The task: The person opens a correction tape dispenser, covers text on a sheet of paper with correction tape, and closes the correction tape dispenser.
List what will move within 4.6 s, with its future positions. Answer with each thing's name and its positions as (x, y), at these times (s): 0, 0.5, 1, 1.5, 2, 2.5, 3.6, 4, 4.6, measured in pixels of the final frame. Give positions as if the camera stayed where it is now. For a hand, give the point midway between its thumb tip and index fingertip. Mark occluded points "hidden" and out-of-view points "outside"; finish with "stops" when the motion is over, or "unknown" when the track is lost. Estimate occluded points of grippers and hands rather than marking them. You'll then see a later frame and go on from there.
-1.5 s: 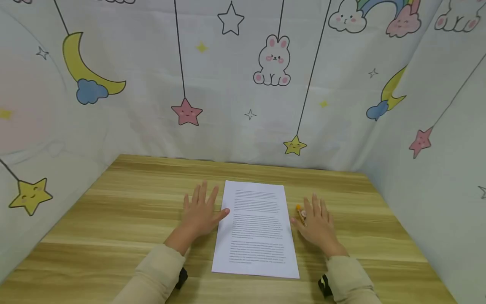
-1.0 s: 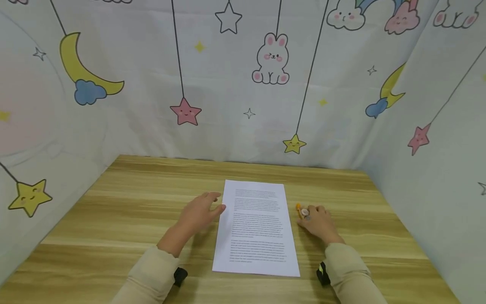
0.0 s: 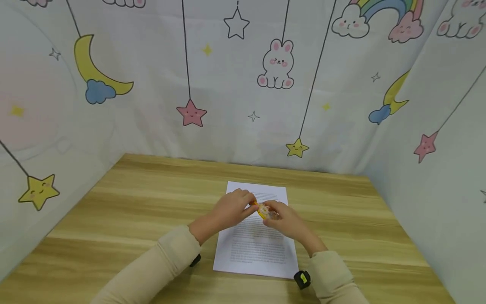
orange correction tape dispenser: (264, 211) (260, 210) (261, 209) (257, 210) (268, 196) (255, 190) (244, 190) stops
left hand: (252, 205) (244, 207) (246, 210) (244, 214) (251, 223) (258, 226) stops
right hand: (259, 210) (254, 210) (253, 210) (251, 210) (262, 193) (249, 188) (239, 189) stops

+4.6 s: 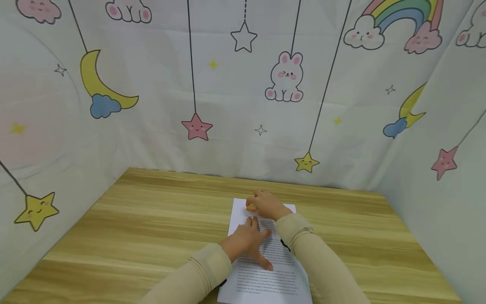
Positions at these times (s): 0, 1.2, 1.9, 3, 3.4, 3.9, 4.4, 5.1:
orange correction tape dispenser: (251, 207) (258, 208) (264, 208) (279, 207) (275, 211) stops
right hand: (246, 207) (253, 206) (259, 207) (273, 205) (269, 209) stops

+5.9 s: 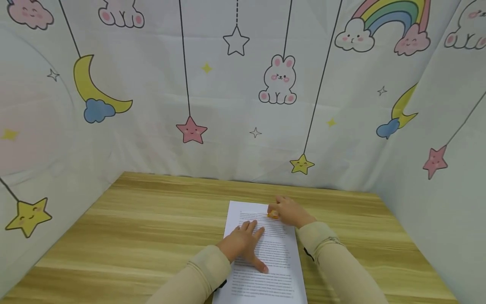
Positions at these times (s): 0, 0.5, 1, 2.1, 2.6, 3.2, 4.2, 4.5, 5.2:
orange correction tape dispenser: (273, 215) (279, 215) (287, 215) (289, 216) (289, 219) (262, 214) (245, 213) stops
left hand: (261, 246) (261, 247) (261, 246) (259, 246) (260, 244) (234, 252) (235, 254) unknown
right hand: (269, 212) (274, 213) (281, 214) (284, 215) (283, 218) (257, 213) (240, 211) stops

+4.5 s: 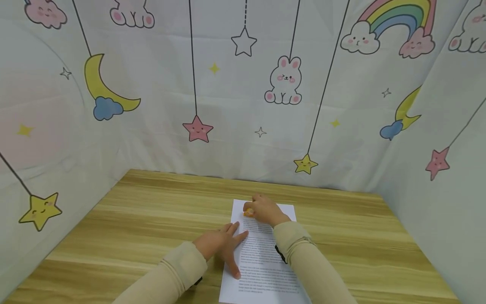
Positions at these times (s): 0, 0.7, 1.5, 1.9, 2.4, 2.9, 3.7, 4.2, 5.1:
orange correction tape dispenser: (249, 212) (250, 212) (253, 213) (256, 213) (261, 214) (266, 214) (272, 214) (279, 215) (273, 216)
right hand: (244, 210) (244, 211) (247, 211) (251, 211) (257, 211) (261, 212) (267, 212) (273, 214) (268, 214)

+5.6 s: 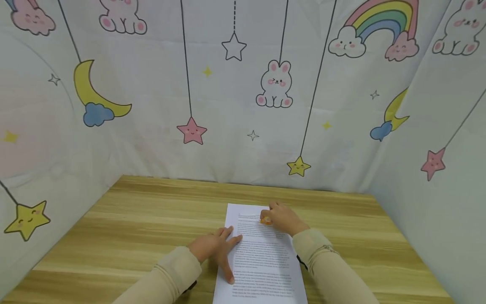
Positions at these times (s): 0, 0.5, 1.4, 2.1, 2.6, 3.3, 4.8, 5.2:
orange correction tape dispenser: (266, 220) (272, 220) (280, 220) (280, 218) (258, 221) (243, 220) (247, 220) (253, 221)
right hand: (261, 218) (265, 218) (275, 219) (274, 217) (252, 220) (238, 217) (242, 219) (247, 220)

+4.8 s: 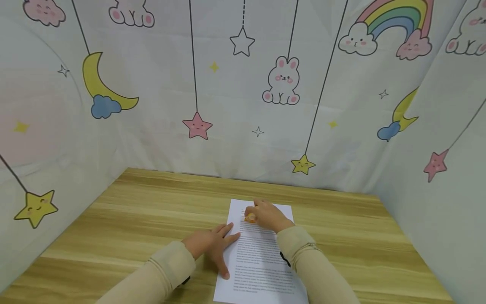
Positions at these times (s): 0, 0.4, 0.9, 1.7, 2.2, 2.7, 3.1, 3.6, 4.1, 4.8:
orange correction tape dispenser: (251, 217) (256, 217) (259, 217) (273, 220) (271, 220) (271, 222) (271, 221) (275, 221) (283, 222) (293, 223)
right hand: (245, 216) (250, 216) (255, 215) (269, 218) (266, 218) (265, 219) (265, 219) (270, 219) (278, 220) (287, 221)

